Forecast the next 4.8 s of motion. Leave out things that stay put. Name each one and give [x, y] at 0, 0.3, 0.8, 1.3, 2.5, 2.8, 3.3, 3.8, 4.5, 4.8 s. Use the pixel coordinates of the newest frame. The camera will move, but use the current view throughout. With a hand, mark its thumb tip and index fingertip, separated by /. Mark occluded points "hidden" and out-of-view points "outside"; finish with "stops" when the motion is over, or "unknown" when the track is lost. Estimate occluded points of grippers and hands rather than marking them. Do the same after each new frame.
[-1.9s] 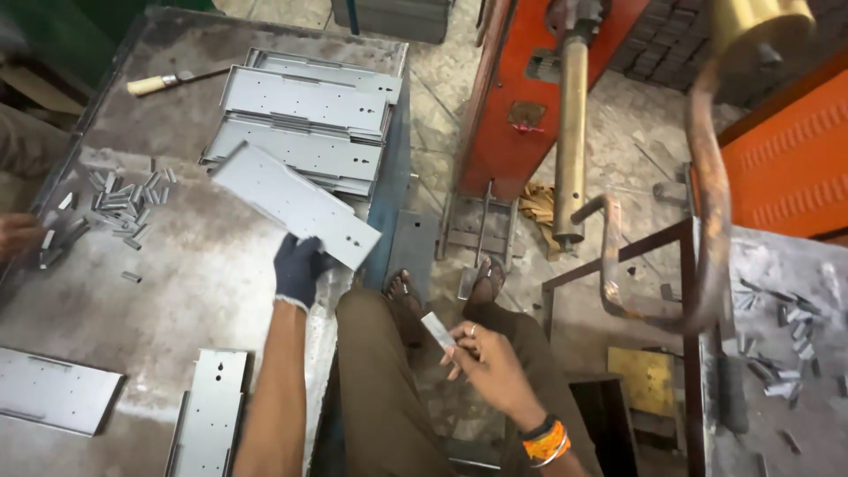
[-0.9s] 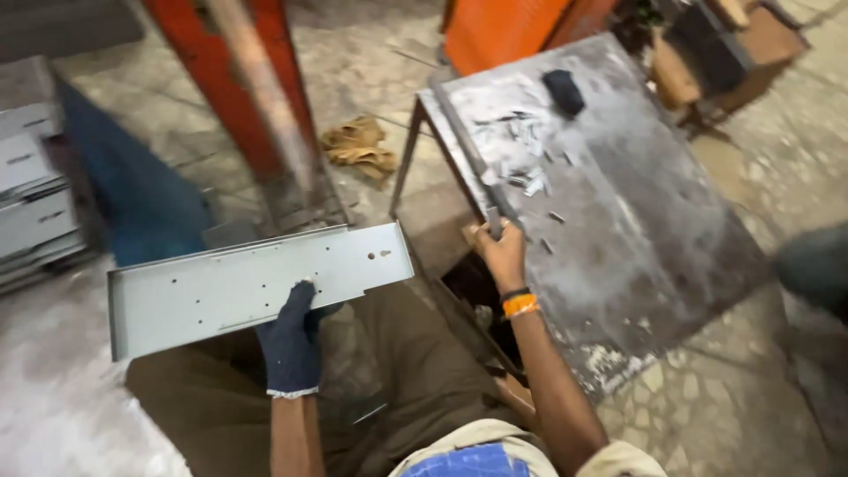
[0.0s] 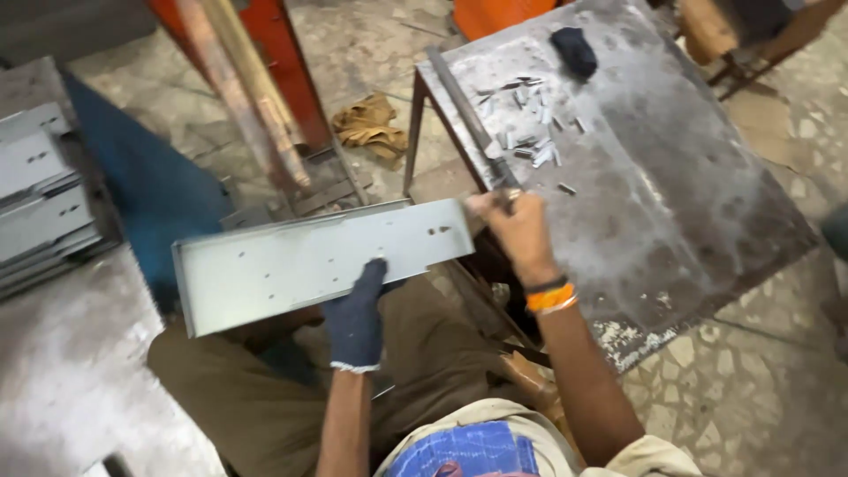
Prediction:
grey perforated metal plate: [322, 266] [312, 262] [302, 268] [274, 282] [200, 304] [181, 293] [190, 303] [164, 268] [167, 298] [172, 417]
small flat metal strip: [498, 199] [371, 271] [324, 279] [386, 236] [333, 237] [307, 217] [316, 226] [303, 212] [301, 244] [258, 332]
left hand: [377, 284]/[381, 265] [343, 272]/[341, 262] [332, 290]/[326, 276] [320, 318]/[321, 285] [275, 309]/[269, 285] [250, 295]/[240, 270] [250, 306]/[247, 278] [233, 277]/[221, 243] [232, 299]/[221, 275] [180, 352]/[182, 338]
right hand: [479, 202]/[482, 209] [369, 280]/[364, 263] [344, 277]/[333, 269] [390, 246]/[398, 240] [314, 226]/[320, 209] [287, 209]/[309, 216] [296, 215]/[315, 216] [285, 208]/[297, 195] [285, 234]/[291, 219] [265, 333]/[268, 324]

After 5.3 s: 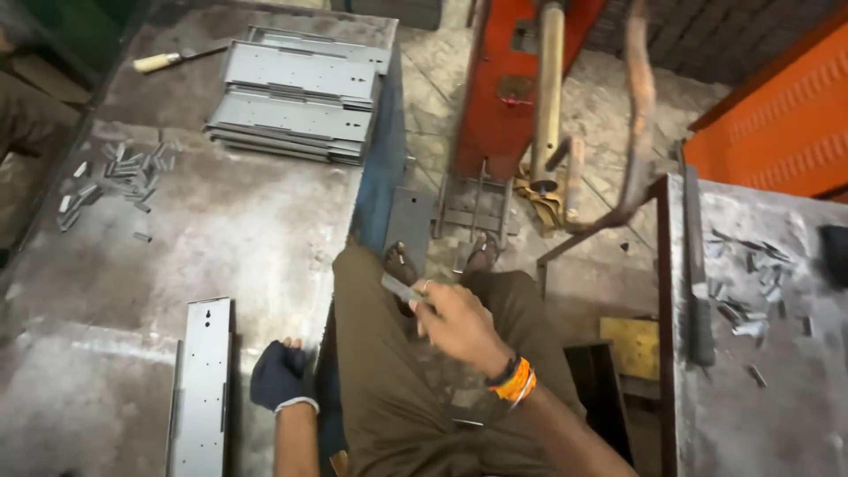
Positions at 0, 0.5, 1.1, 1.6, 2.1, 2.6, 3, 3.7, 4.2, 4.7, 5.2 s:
small flat metal strip: [400, 289] [394, 155] [379, 126] [390, 122] [385, 161] [418, 184] [432, 219] [583, 299] [799, 410] [832, 419] [637, 377]
stack of grey metal plates: [290, 129] [290, 129] [298, 100] [296, 94] [283, 129] [364, 198] stops
grey perforated metal plate: [290, 121] [290, 121] [300, 104] [300, 108] [289, 153] [290, 167] [290, 172] [338, 216] [539, 309] [563, 323] [529, 312]
left hand: [279, 344]/[282, 340] [274, 161]/[258, 161] [245, 108]/[211, 104] [244, 112]/[211, 106] [235, 157]/[200, 149] [276, 192]/[274, 208] [304, 190]/[309, 206] [358, 236]/[360, 219] [559, 335]/[562, 324] [586, 354]/[588, 343] [558, 346]/[567, 335]
right hand: [413, 304]/[412, 297] [394, 161]/[393, 169] [379, 135]/[383, 143] [388, 127]/[387, 135] [385, 167]/[385, 174] [420, 193]/[417, 198] [439, 232]/[434, 235] [590, 318]/[583, 341] [776, 401]/[775, 409] [807, 404]/[821, 418] [634, 375]/[640, 363]

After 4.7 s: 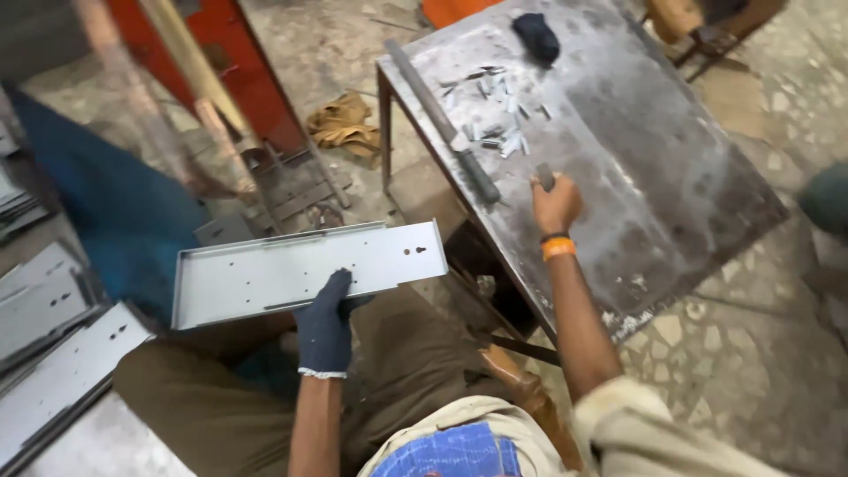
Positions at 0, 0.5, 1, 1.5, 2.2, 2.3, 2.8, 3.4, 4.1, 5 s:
small flat metal strip: [545, 178] [312, 294] [260, 306] [371, 249] [291, 254] [273, 246] [243, 236] [247, 225] [246, 224] [141, 399]
grey perforated metal plate: [309, 273] [254, 294] [229, 314] [213, 326] [112, 362] [89, 354] [28, 357] [19, 330] [13, 324] outside
left hand: [338, 283]/[343, 270] [302, 299]/[304, 284] [286, 311]/[287, 299] [284, 341]/[287, 306] [243, 334]/[231, 311] [224, 326]/[214, 302] [184, 329]/[171, 300] [172, 293]/[157, 271] [171, 303]/[154, 271] outside/[132, 476]
right hand: [527, 180]/[541, 182] [308, 296]/[307, 282] [281, 301]/[268, 295] [358, 242]/[376, 226] [276, 247]/[277, 228] [255, 240]/[258, 217] [219, 232]/[229, 219] [224, 222]/[254, 227] [229, 226]/[258, 232] [160, 407]/[186, 391]

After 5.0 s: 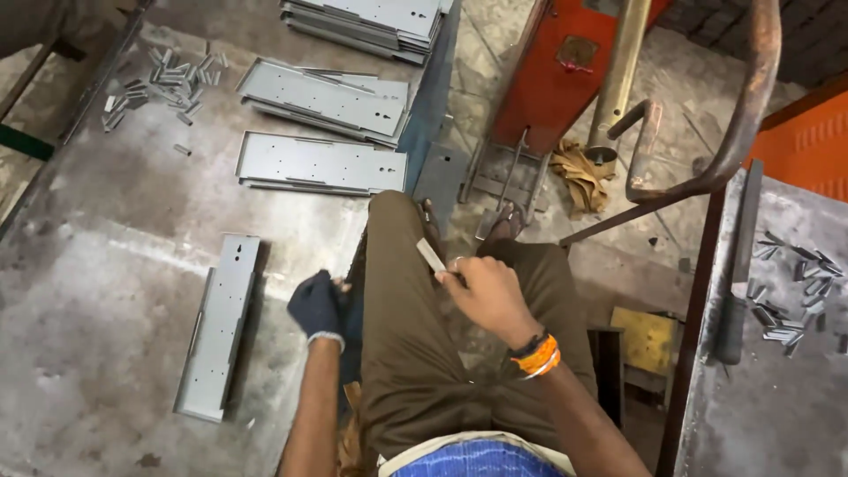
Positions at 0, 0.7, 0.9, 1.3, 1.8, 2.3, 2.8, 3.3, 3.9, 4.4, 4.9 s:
small flat metal strip: [431, 257] [450, 246] [459, 240] [497, 234] [582, 273] [793, 403] [771, 396] [788, 413] [779, 406] [789, 400] [819, 393]
grey perforated metal plate: [322, 163] [321, 155] [317, 150] [327, 168] [487, 192] [633, 296] [642, 310] [659, 321] [694, 338] [664, 326] [632, 321]
left hand: [320, 272]/[327, 276] [338, 179]/[340, 190] [325, 163]/[329, 173] [320, 185]/[317, 187] [405, 210]/[421, 196] [528, 285]/[537, 275] [547, 302]/[552, 291] [563, 306]/[566, 295] [579, 340]/[611, 324] [587, 329]/[593, 315] [566, 349]/[596, 328]
right hand: [439, 276]/[453, 280] [456, 263]/[470, 277] [465, 259]/[475, 272] [501, 253]/[505, 268] [583, 289]/[576, 306] [778, 407]/[771, 407] [764, 393]/[768, 396] [787, 421]/[781, 425] [777, 419]/[775, 420] [779, 408]/[786, 415] [801, 367]/[831, 379]

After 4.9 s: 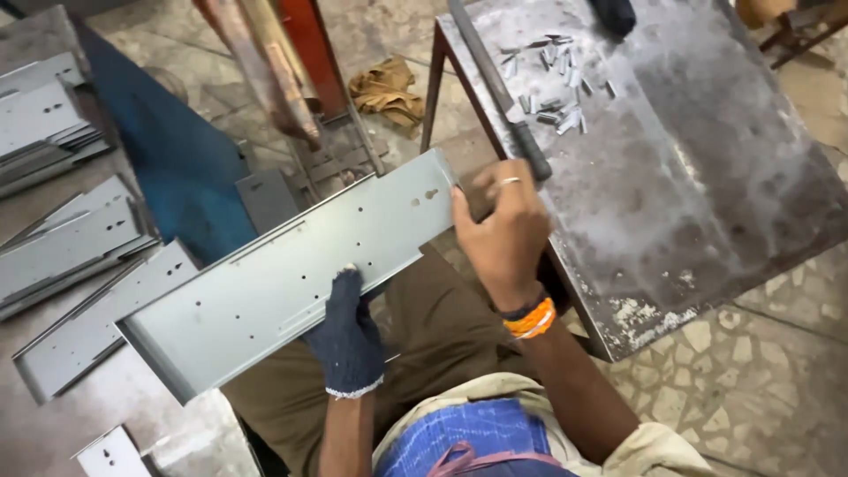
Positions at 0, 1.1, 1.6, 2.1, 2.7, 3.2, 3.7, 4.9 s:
small flat metal strip: [477, 199] [332, 168] [331, 182] [331, 160] [330, 170] [224, 340] [220, 333] [534, 169]
grey perforated metal plate: [292, 276] [152, 270] [167, 280] [136, 243] [148, 246] outside outside hidden
grey perforated metal plate: [99, 322] [99, 322] [99, 322] [99, 322] [99, 322] [99, 322] [99, 322] [230, 271]
left hand: [355, 304]/[351, 272] [263, 259]/[255, 238] [262, 261]/[251, 246] [229, 218]/[224, 203] [232, 236]/[234, 219] [169, 421]/[170, 412] [154, 378]/[161, 379] [248, 283]/[258, 271]
right hand: [454, 190]/[474, 183] [309, 163]/[322, 151] [315, 176]/[321, 162] [318, 163]/[332, 158] [317, 172]/[343, 184] [245, 353]/[268, 344] [236, 344]/[267, 332] [528, 188]/[529, 184]

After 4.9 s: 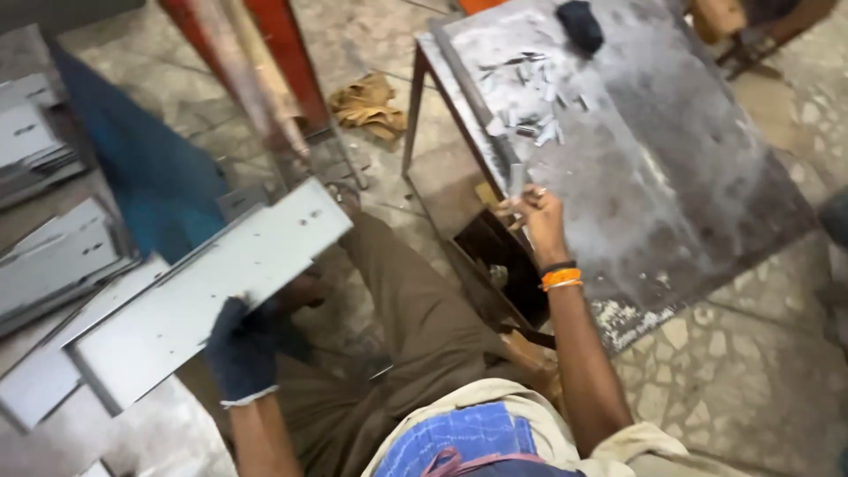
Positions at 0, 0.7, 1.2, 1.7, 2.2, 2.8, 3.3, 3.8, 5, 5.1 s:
small flat metal strip: [517, 180] [559, 161] [415, 260] [360, 269] [444, 228] [413, 234] [338, 203] [325, 197] [327, 173] [324, 180]
grey perforated metal plate: [212, 294] [345, 245] [338, 265] [305, 293] [256, 317] [215, 329] [62, 340] [43, 328] [34, 290] [21, 299]
left hand: [232, 305]/[241, 292] [343, 279]/[337, 264] [375, 288]/[377, 270] [359, 285]/[354, 275] [334, 299]/[325, 289] [300, 332]/[299, 307] [252, 288]/[245, 266] [233, 271]/[220, 255] [222, 241]/[204, 224] [226, 252]/[220, 235]
right hand: [512, 199]/[512, 195] [556, 162]/[565, 170] [420, 266]/[414, 251] [377, 270]/[379, 263] [427, 232]/[439, 215] [403, 227]/[406, 213] [318, 197]/[335, 197] [305, 194]/[328, 199] [316, 182]/[325, 178] [311, 185]/[319, 178]

